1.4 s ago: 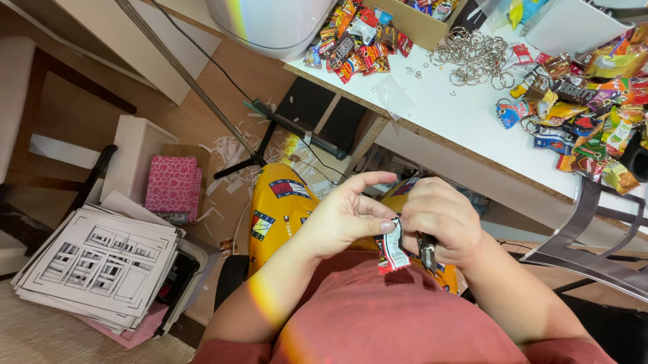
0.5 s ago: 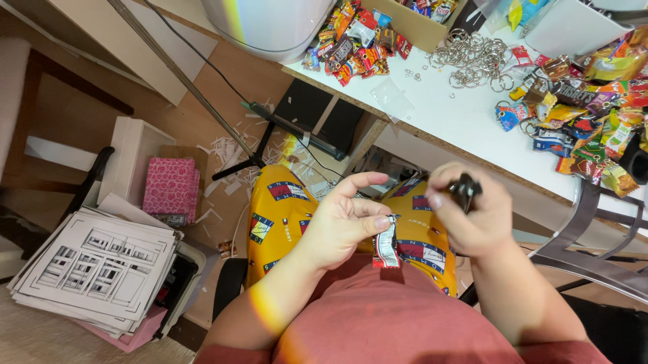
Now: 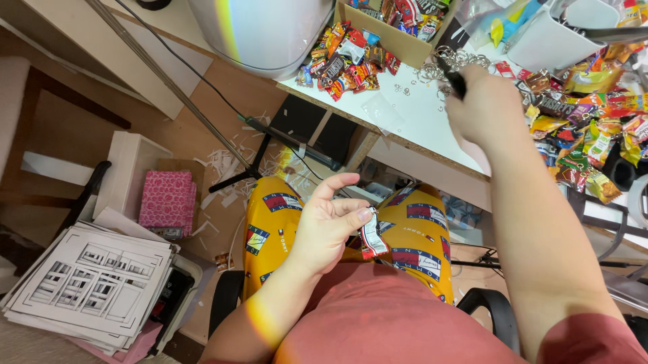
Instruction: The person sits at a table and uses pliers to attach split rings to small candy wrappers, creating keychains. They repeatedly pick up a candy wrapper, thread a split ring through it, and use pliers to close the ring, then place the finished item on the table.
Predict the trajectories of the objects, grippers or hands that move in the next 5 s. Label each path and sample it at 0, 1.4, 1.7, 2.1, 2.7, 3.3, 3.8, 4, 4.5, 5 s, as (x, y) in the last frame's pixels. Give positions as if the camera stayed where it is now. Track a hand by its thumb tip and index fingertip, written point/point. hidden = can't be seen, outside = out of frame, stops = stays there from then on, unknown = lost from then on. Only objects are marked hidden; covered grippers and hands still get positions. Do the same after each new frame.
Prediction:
small red and white candy wrapper: (372, 237) (384, 225) (380, 229) (382, 236) (387, 231) (392, 227) (394, 227) (392, 226) (391, 224) (388, 216)
black pliers with yellow handles: (455, 80) (440, 164) (427, 175) (426, 170) (435, 171) (439, 177) (445, 166) (449, 164) (449, 170) (442, 184)
metal key ring with chain: hidden (400, 192) (390, 200) (387, 199) (392, 201) (398, 200) (402, 194) (404, 194) (403, 197) (399, 203)
left hand: (368, 214)/(357, 179) (379, 207)/(365, 174) (375, 211)/(362, 176) (378, 217)/(368, 180) (383, 213)/(372, 177) (387, 208)/(377, 173) (390, 208)/(379, 172) (389, 209)/(378, 173) (388, 206)/(376, 172) (382, 198)/(368, 167)
right hand: (459, 100)/(461, 78) (407, 186)/(409, 178) (395, 196)/(397, 188) (395, 193)/(396, 183) (401, 194)/(403, 184) (406, 197)/(406, 189) (409, 187)/(412, 178) (413, 186)/(416, 175) (413, 191)/(414, 181) (409, 204)/(408, 194)

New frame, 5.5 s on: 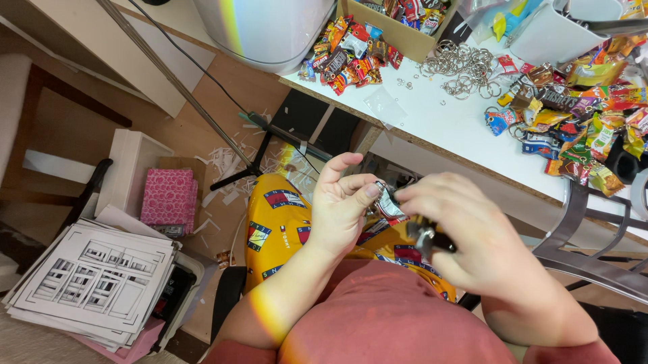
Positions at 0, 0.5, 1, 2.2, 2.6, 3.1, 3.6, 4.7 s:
small red and white candy wrapper: (388, 205) (393, 236) (393, 243) (387, 243) (384, 246) (382, 254) (400, 229) hidden
black pliers with yellow handles: (429, 238) (429, 205) (425, 207) (426, 205) (425, 210) (425, 216) (434, 223) (414, 225)
metal key ring with chain: (371, 212) (377, 234) (378, 240) (375, 238) (370, 239) (369, 247) hidden hidden
left hand: (376, 188)/(360, 158) (391, 208)/(383, 166) (391, 214)/(387, 170) (396, 212)/(399, 177) (394, 217)/(396, 181) (398, 227)/(400, 189) (389, 209)/(361, 177) (379, 218)/(346, 208)
right hand: (437, 233)/(404, 212) (443, 197)/(423, 176) (435, 198)/(418, 180) (433, 195)/(421, 177) (430, 200)/(415, 184) (430, 215)/(411, 191) (433, 231)/(424, 200) (417, 236)/(411, 200)

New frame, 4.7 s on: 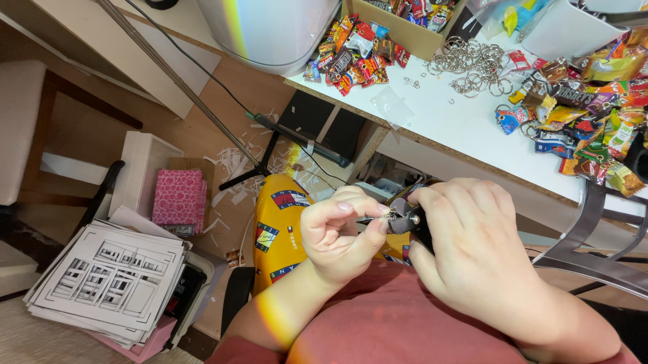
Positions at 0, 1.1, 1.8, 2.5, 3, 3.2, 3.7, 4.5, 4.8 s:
black pliers with yellow handles: (419, 229) (420, 230) (419, 237) (427, 248) stops
left hand: (383, 222)/(349, 212) (381, 222)/(348, 211) (384, 224)/(355, 213) (390, 224)/(362, 217) (388, 223)/(360, 216) (389, 225)/(359, 218) (385, 224)/(354, 218) (383, 219)/(354, 214) (390, 223)/(363, 217)
right hand: (422, 239)/(416, 203) (412, 244)/(407, 208) (414, 247)/(409, 212) (414, 259)/(426, 235) (413, 258)/(431, 244) (413, 264)/(434, 247) (410, 254)/(433, 246) (414, 256)/(427, 242) (416, 256)/(434, 243)

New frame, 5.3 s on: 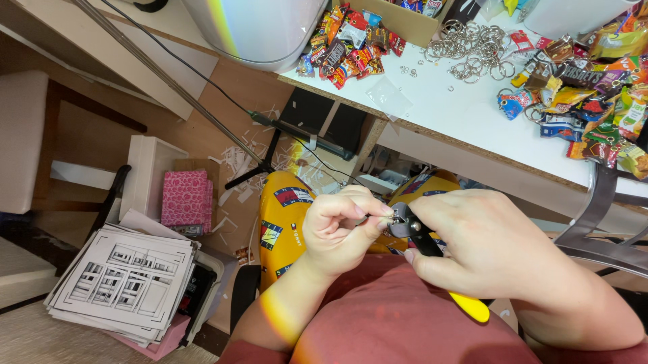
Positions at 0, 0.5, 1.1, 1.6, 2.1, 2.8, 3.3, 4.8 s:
small red and white candy wrapper: hidden hidden (401, 244) (402, 255) (400, 248) (398, 249) (392, 255) hidden
black pliers with yellow handles: (425, 243) (422, 238) (472, 219) (455, 258) (443, 255) (429, 228) (429, 225) (406, 243)
left hand: (383, 220)/(357, 216) (378, 218)/(351, 215) (392, 218)/(373, 181) (400, 227)/(390, 185) (400, 235)/(386, 185) (396, 229)/(383, 186) (399, 230)/(388, 187) (377, 219)/(346, 213)
right hand: (411, 251)/(430, 242) (407, 243)/(428, 236) (437, 221)/(450, 215) (415, 244)/(434, 238) (412, 237)/(428, 237) (420, 237)/(422, 209) (423, 244)/(424, 203) (390, 243)/(404, 171)

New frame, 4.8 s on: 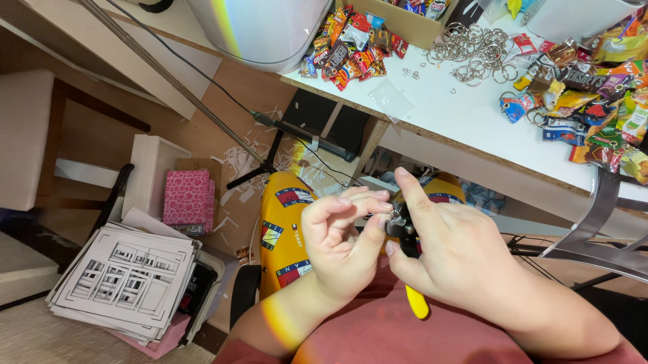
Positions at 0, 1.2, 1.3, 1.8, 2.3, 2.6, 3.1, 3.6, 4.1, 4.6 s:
black pliers with yellow handles: (407, 243) (387, 232) (386, 231) (388, 235) (387, 235) (388, 235) (393, 233) (399, 235) (391, 238) (391, 237)
left hand: (378, 218)/(347, 211) (368, 213)/(339, 204) (368, 213)/(340, 204) (366, 216)/(335, 207) (365, 219)/(336, 214) (370, 223)/(340, 213) (372, 216)/(344, 206) (369, 215)/(342, 197) (368, 222)/(341, 213) (366, 219)/(340, 210)
right hand: (391, 242)/(406, 170) (379, 231)/(379, 173) (376, 227)/(378, 178) (373, 226)/(377, 181) (375, 231)/(377, 184) (377, 227)/(382, 191) (381, 222)/(386, 188) (384, 225)/(389, 183) (379, 231)/(384, 184) (377, 231)/(382, 183)

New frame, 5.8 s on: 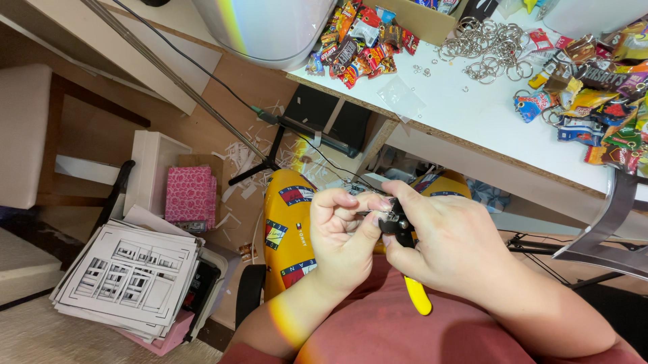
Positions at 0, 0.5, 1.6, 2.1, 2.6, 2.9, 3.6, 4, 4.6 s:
small red and white candy wrapper: hidden hidden (387, 214) (393, 232) (399, 233) (375, 210) hidden hidden hidden
black pliers with yellow handles: (403, 237) (402, 235) (423, 223) (433, 225) (433, 223) (417, 244) (407, 236) stops
left hand: (377, 217)/(353, 206) (375, 218)/(351, 207) (374, 201)/(354, 184) (390, 215)/(373, 186) (392, 217)/(372, 186) (380, 210)/(350, 195) (381, 224)/(356, 212) stops
right hand: (388, 234)/(387, 189) (389, 234)/(385, 188) (403, 228)/(402, 172) (421, 227)/(410, 176) (418, 227)/(414, 172) (402, 245)/(410, 199) (392, 238)/(395, 189) (395, 238)/(397, 189) (390, 235)/(395, 189)

